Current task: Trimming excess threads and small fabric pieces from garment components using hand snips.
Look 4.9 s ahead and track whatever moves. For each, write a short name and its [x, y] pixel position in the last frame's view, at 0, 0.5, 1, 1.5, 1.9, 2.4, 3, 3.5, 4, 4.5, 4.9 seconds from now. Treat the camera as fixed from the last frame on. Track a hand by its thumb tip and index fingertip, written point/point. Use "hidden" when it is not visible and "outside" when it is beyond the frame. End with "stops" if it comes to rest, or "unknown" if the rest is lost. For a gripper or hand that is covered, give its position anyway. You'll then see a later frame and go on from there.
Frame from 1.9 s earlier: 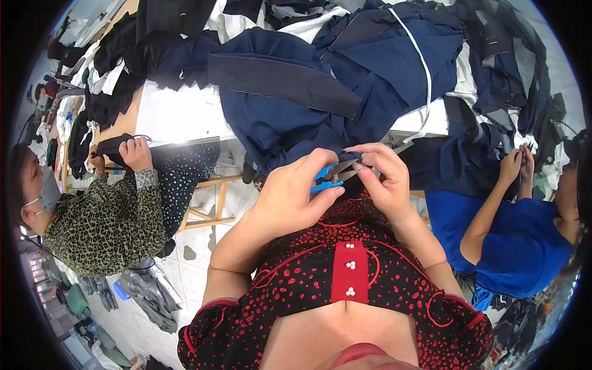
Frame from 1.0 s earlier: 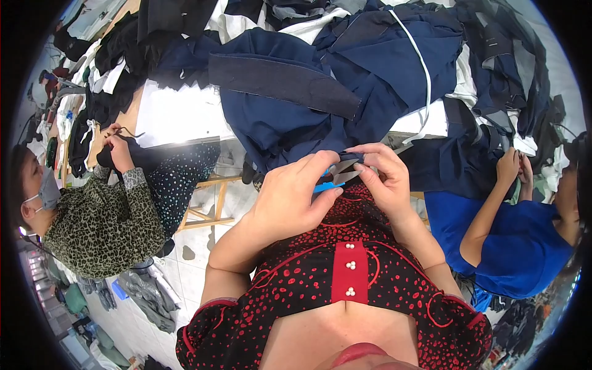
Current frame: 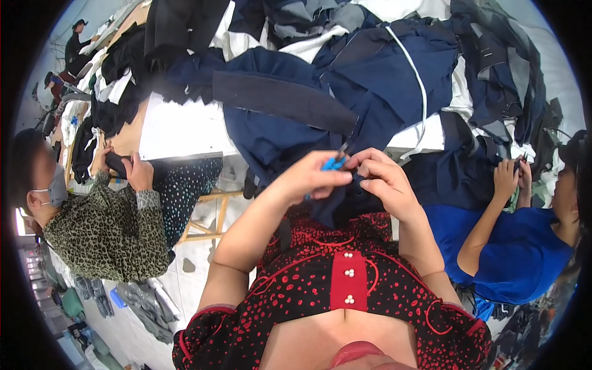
blue-handled thread snips: [335, 162] [327, 152] [310, 144] [322, 134] [317, 132] [328, 185] [331, 182] [336, 182] stops
navy fabric garment piece: [333, 196] [340, 174] [335, 170] [330, 178] [329, 179] [330, 155] stops
left hand: [349, 179]/[352, 171] [340, 154]/[337, 152] [329, 156]/[328, 153] [339, 144]/[337, 141] [338, 145]/[336, 139] [331, 198]/[332, 166] [329, 195]/[330, 167] [333, 193]/[336, 168] [338, 193]/[340, 170] [341, 197]/[338, 177] [343, 196]/[340, 178]
right hand: [365, 184]/[366, 183] [356, 171]/[362, 173] [355, 165]/[358, 168] [342, 174]/[347, 174] [352, 182]/[356, 182] [355, 168]/[352, 166] [353, 174]/[349, 168] [355, 174]/[352, 168] [357, 178]/[356, 171] [359, 181]/[360, 176] [360, 181]/[359, 175]

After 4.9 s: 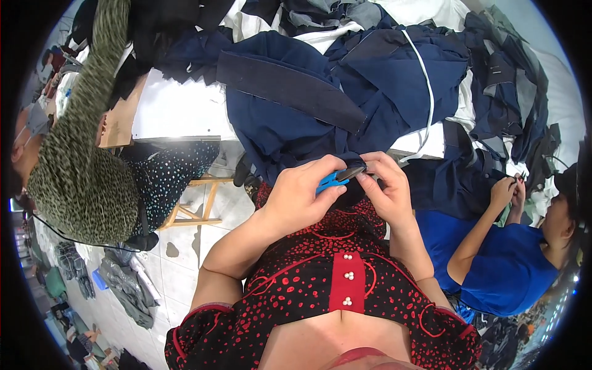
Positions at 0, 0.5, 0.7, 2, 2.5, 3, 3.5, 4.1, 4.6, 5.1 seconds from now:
blue-handled thread snips: [337, 179] [347, 192] [347, 192] [344, 182] [340, 177] [336, 173] [339, 176] [334, 170] [333, 174] [334, 186]
navy fabric garment piece: [327, 150] [331, 159] [332, 160] [331, 153] [325, 149] [319, 148] [317, 148] [337, 194] [345, 193] [347, 161]
left hand: [341, 190]/[340, 171] [349, 205]/[351, 177] [349, 203]/[350, 175] [346, 193]/[348, 168] [343, 188]/[344, 160] [342, 184]/[341, 159] [345, 195]/[346, 166] [348, 180]/[350, 170] [346, 172]/[342, 167] [338, 200]/[347, 166]
right hand: [359, 177]/[358, 171] [368, 181]/[364, 178] [367, 183]/[362, 175] [366, 175]/[367, 171] [362, 171]/[363, 163] [360, 171]/[360, 165] [359, 178]/[362, 170] [362, 190]/[359, 187] [363, 186]/[360, 186] [368, 175]/[364, 174]

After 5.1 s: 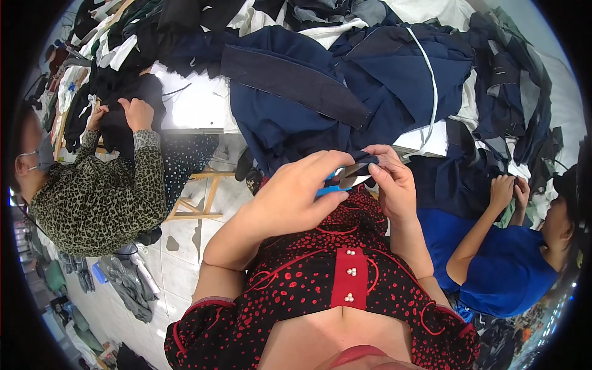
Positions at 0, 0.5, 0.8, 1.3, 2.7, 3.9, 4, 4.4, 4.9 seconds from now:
blue-handled thread snips: [337, 181] [340, 183] [342, 183] [345, 186] [349, 180] [338, 171] [339, 174] [334, 165] [335, 180]
navy fabric garment piece: [350, 155] [355, 165] [355, 161] [353, 159] [324, 154] [355, 187] [355, 189] [349, 187] [344, 201]
left hand: [341, 195]/[350, 161] [346, 193]/[347, 169] [348, 194]/[348, 170] [351, 196]/[351, 173] [356, 188]/[352, 174] [352, 171]/[347, 168] [354, 176]/[350, 171] [348, 163]/[345, 160] [351, 184]/[349, 181]
right hand: [371, 170]/[366, 169] [367, 178]/[363, 170] [367, 177]/[364, 171] [367, 179]/[366, 173] [368, 176]/[368, 169] [371, 184]/[371, 179] [371, 184]/[369, 179] [374, 183]/[374, 183] [355, 191]/[357, 186]

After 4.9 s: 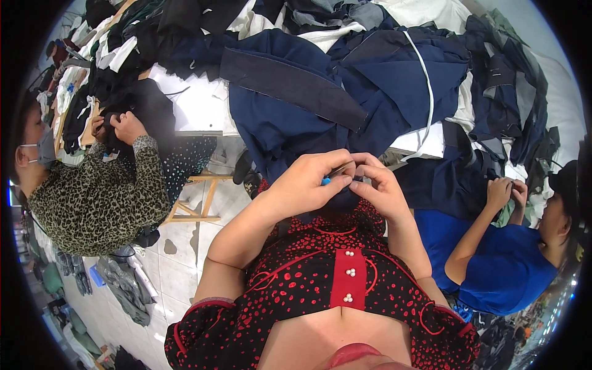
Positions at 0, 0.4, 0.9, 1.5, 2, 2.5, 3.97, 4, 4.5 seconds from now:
blue-handled thread snips: [331, 177] [316, 140] [337, 178] [339, 175] [335, 174] [319, 163] [327, 152] stops
navy fabric garment piece: [340, 198] [332, 185] [333, 151] [331, 147] [342, 156] [344, 174] [340, 179] stops
left hand: [347, 181]/[346, 178] [320, 148]/[316, 126] [341, 194]/[343, 165] [342, 189]/[344, 167] [338, 185]/[340, 168] [335, 177]/[340, 151] [343, 160]/[340, 158] [343, 161]/[341, 160] [346, 169]/[345, 160]
right hand: [351, 189]/[353, 184] [356, 184]/[352, 184] [363, 172]/[359, 171] [362, 173]/[362, 169] [359, 174]/[358, 169] [359, 175]/[360, 171] [356, 177]/[354, 174] [355, 176]/[354, 172] [389, 155]/[379, 155]

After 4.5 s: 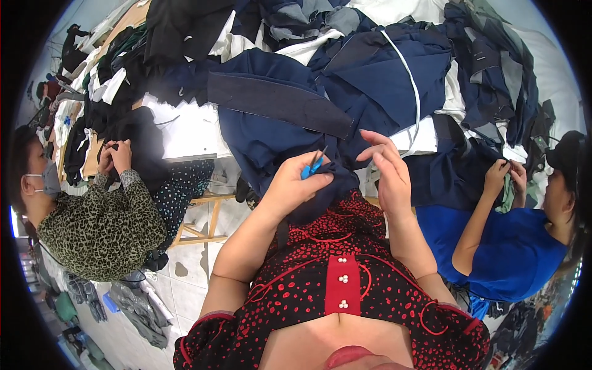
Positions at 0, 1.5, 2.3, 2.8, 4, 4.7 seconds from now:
blue-handled thread snips: [312, 166] [307, 166] [295, 140] [293, 132] [310, 127] [315, 139]
navy fabric garment piece: [328, 190] [336, 176] [312, 183] [335, 157] [349, 165] [346, 173]
left hand: [332, 178]/[330, 169] [327, 176]/[323, 165] [306, 147]/[299, 142] [317, 136]/[320, 124] [334, 142]/[329, 135] [340, 150]/[337, 145]
right hand: [373, 158]/[363, 160] [366, 137]/[360, 139] [314, 163]/[315, 153] [368, 123]/[360, 113] [377, 154]/[366, 129] [383, 127]/[358, 136]

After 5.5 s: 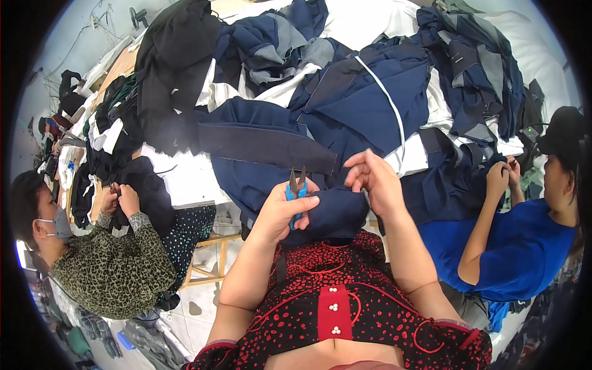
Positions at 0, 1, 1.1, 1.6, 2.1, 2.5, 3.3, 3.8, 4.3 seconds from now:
blue-handled thread snips: [296, 191] [291, 192] [293, 191] [301, 194] [291, 197] [304, 197] [300, 195] [286, 185] [300, 193]
navy fabric garment piece: [331, 213] [332, 214] [329, 215] [339, 221] [326, 226] [333, 219] [328, 217] [323, 213] [329, 218]
left hand: [317, 200]/[316, 196] [311, 198]/[311, 193] [312, 198]/[313, 192] [320, 201]/[319, 199] [310, 205]/[307, 201] [324, 203]/[322, 201] [320, 200]/[319, 197] [298, 197]/[299, 186] [314, 203]/[316, 196]
right hand: [369, 152]/[347, 164] [351, 184]/[343, 191] [341, 197]/[334, 194] [359, 179]/[347, 188] [331, 210]/[332, 197] [345, 214]/[342, 204] [345, 216]/[342, 206] [334, 275]/[330, 267] [334, 221]/[339, 186]

